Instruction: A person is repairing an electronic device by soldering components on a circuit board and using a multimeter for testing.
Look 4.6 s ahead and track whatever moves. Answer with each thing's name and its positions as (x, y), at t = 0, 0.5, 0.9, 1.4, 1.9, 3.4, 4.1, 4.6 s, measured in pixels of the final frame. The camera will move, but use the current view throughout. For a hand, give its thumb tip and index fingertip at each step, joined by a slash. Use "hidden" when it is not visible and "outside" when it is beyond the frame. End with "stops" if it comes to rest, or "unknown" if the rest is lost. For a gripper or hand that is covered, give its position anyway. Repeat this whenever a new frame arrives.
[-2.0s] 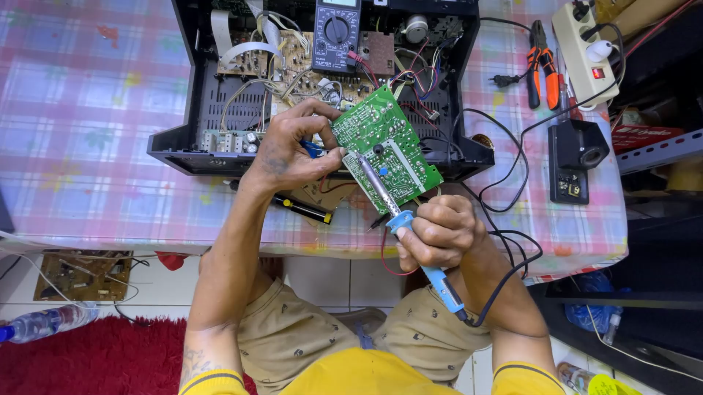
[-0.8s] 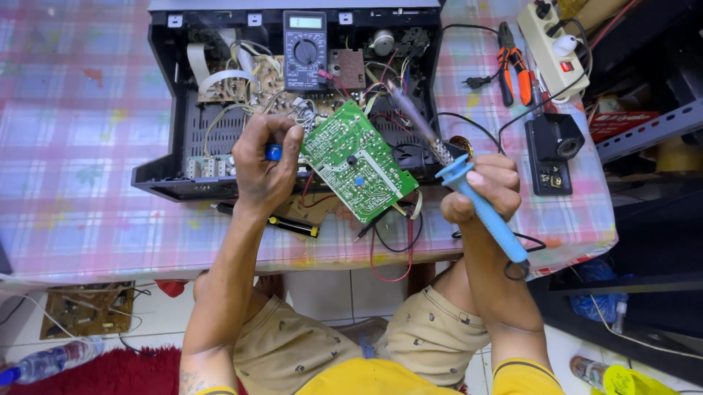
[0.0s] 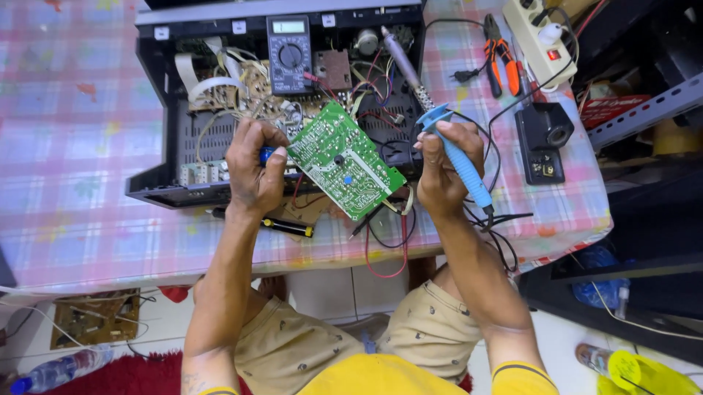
blue-handled soldering iron: (437, 124) (442, 144) (442, 140) (432, 140) (430, 148) (426, 157) (426, 209) (416, 205)
blue spool of solder wire: (267, 156) (268, 158) (285, 171) (294, 179) (293, 173) (276, 170) (283, 176) (284, 178)
left hand: (280, 148)/(283, 147) (279, 149)/(278, 153) (300, 167)/(298, 167) (312, 170)/(307, 171) (311, 164)/(305, 166) (297, 160)/(295, 164) (305, 171)/(302, 173) (306, 173)/(306, 173)
right hand: (430, 136)/(439, 126) (440, 159)/(453, 148) (438, 153)/(446, 140) (427, 155)/(431, 140) (426, 164)/(430, 148) (419, 170)/(428, 158) (434, 216)/(439, 209) (423, 210)/(429, 207)

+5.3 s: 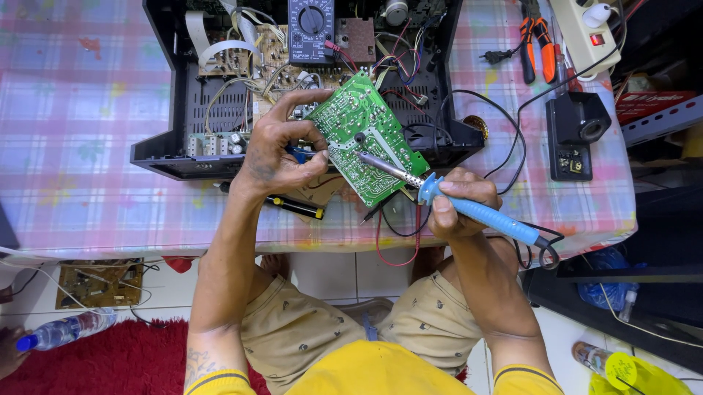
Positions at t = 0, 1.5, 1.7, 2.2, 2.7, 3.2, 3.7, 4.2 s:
blue-handled soldering iron: (434, 192) (434, 193) (433, 193) (437, 194) (465, 181) (468, 174) (468, 173) (457, 173)
left hand: (326, 151)/(327, 153) (327, 151)/(329, 152) (327, 152)/(329, 153) (328, 151)/(330, 152) (326, 143)/(328, 145) (319, 127)/(321, 125) (331, 133)/(332, 127) (344, 147)/(343, 145)
right hand: (439, 194)/(444, 195) (440, 186)/(452, 195) (440, 186)/(452, 193) (446, 188)/(455, 194) (480, 180)/(486, 181) (482, 166)/(490, 176) (484, 160)/(488, 171) (468, 162)/(477, 176)

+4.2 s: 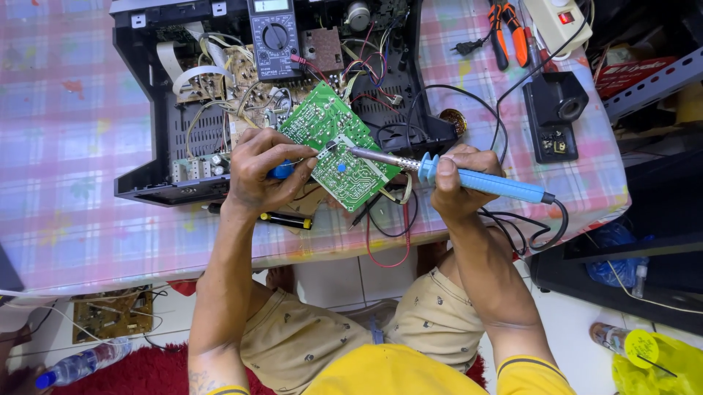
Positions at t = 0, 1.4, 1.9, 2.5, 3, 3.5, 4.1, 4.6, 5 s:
blue-handled soldering iron: (433, 169) (435, 171) (443, 170) (427, 173) (432, 176) (475, 152) (487, 125) (446, 135) (411, 156)
blue spool of solder wire: (281, 171) (291, 174) (290, 176) (294, 177) (294, 178) (268, 168) (251, 152) (237, 149) (254, 156)
left hand: (315, 157)/(313, 155) (324, 160)/(324, 161) (321, 161)/(321, 160) (321, 160)/(320, 162) (322, 160)/(322, 161) (296, 149)/(296, 146) (259, 128)/(273, 116) (259, 116)/(258, 108) (282, 135)/(282, 117)
right hand: (442, 157)/(453, 169) (446, 162)/(457, 170) (457, 162)/(466, 167) (435, 164)/(446, 171) (440, 168)/(451, 174) (493, 143)/(491, 146) (520, 120)/(502, 111) (462, 137)/(465, 125) (419, 158)/(424, 148)

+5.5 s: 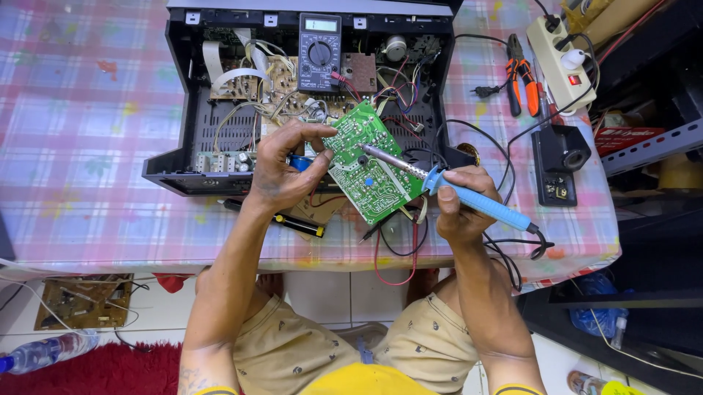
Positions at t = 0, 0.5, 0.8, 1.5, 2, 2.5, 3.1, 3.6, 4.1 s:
blue-handled soldering iron: (437, 182) (438, 182) (441, 185) (435, 188) (434, 188) (437, 188) (462, 181) (436, 189) (437, 189)
left hand: (330, 149)/(334, 130) (330, 149)/(336, 130) (331, 148)/(337, 131) (333, 151)/(339, 133) (332, 151)/(338, 132) (333, 148)/(339, 129) (328, 143)/(332, 126) (329, 144)/(333, 128) (342, 151)/(338, 114)
right hand: (445, 186)/(448, 177) (445, 188)/(448, 179) (448, 191)/(450, 182) (440, 194)/(443, 185) (440, 193)/(443, 185) (441, 194)/(446, 185) (473, 188)/(476, 180) (440, 193)/(444, 186) (441, 194)/(445, 185)

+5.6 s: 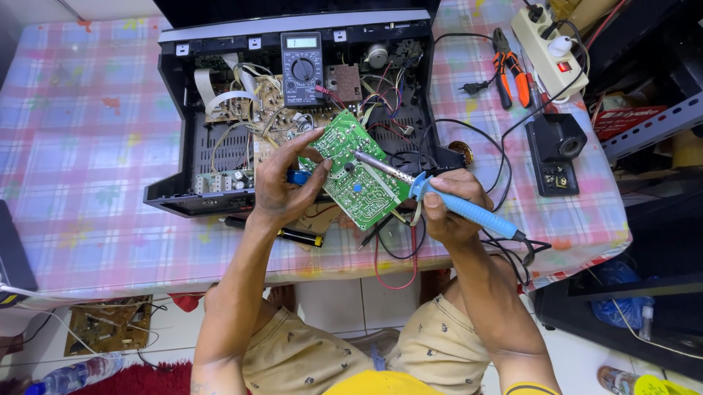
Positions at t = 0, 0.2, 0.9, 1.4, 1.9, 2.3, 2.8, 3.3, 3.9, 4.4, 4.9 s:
blue-handled soldering iron: (424, 188) (424, 188) (423, 187) (423, 188) (431, 188) (421, 188) (445, 181) (424, 183) (417, 190) (428, 188) (415, 188)
blue spool of solder wire: (298, 177) (298, 177) (297, 177) (299, 177) (284, 172) stops
left hand: (326, 162)/(321, 131) (327, 162)/(321, 131) (326, 162)/(321, 133) (328, 161)/(323, 132) (308, 148)/(300, 123) (306, 143)/(296, 118) (315, 152)/(315, 134) stops
right hand: (430, 192)/(434, 184) (431, 191)/(434, 183) (429, 189)/(434, 182) (428, 188)/(432, 185) (436, 193)/(441, 186) (427, 191)/(431, 185) (461, 183)/(459, 177) (429, 188)/(435, 181) (418, 198)/(425, 188) (429, 198)/(435, 187) (418, 196)/(423, 184)

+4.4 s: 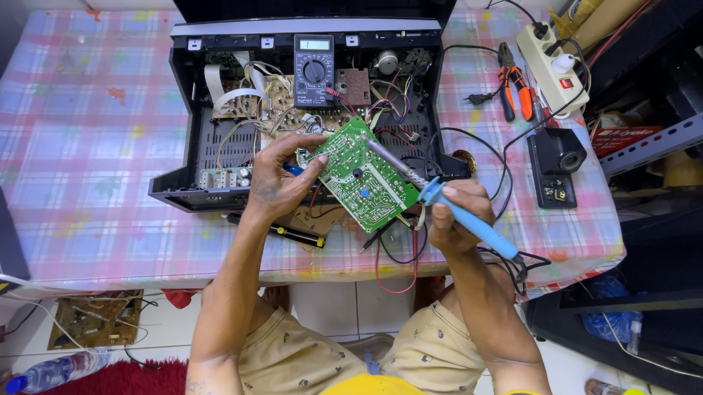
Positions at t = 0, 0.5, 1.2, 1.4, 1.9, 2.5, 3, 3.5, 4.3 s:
blue-handled soldering iron: (436, 194) (423, 194) (431, 188) (430, 189) (426, 190) (429, 190) (431, 191) (420, 191) (419, 189)
left hand: (324, 154)/(327, 137) (325, 153)/(327, 137) (316, 159)/(306, 167) (318, 162)/(309, 168) (329, 156)/(326, 162) (322, 150)/(321, 156) (319, 150)/(317, 157) (323, 152)/(320, 159) (324, 153)/(322, 160)
right hand: (437, 204)/(443, 194) (426, 201)/(432, 191) (436, 196)/(438, 186) (435, 194)/(438, 186) (429, 197)/(432, 187) (431, 198)/(435, 187) (432, 198)/(438, 189) (421, 199)/(426, 187) (421, 198)/(426, 187)

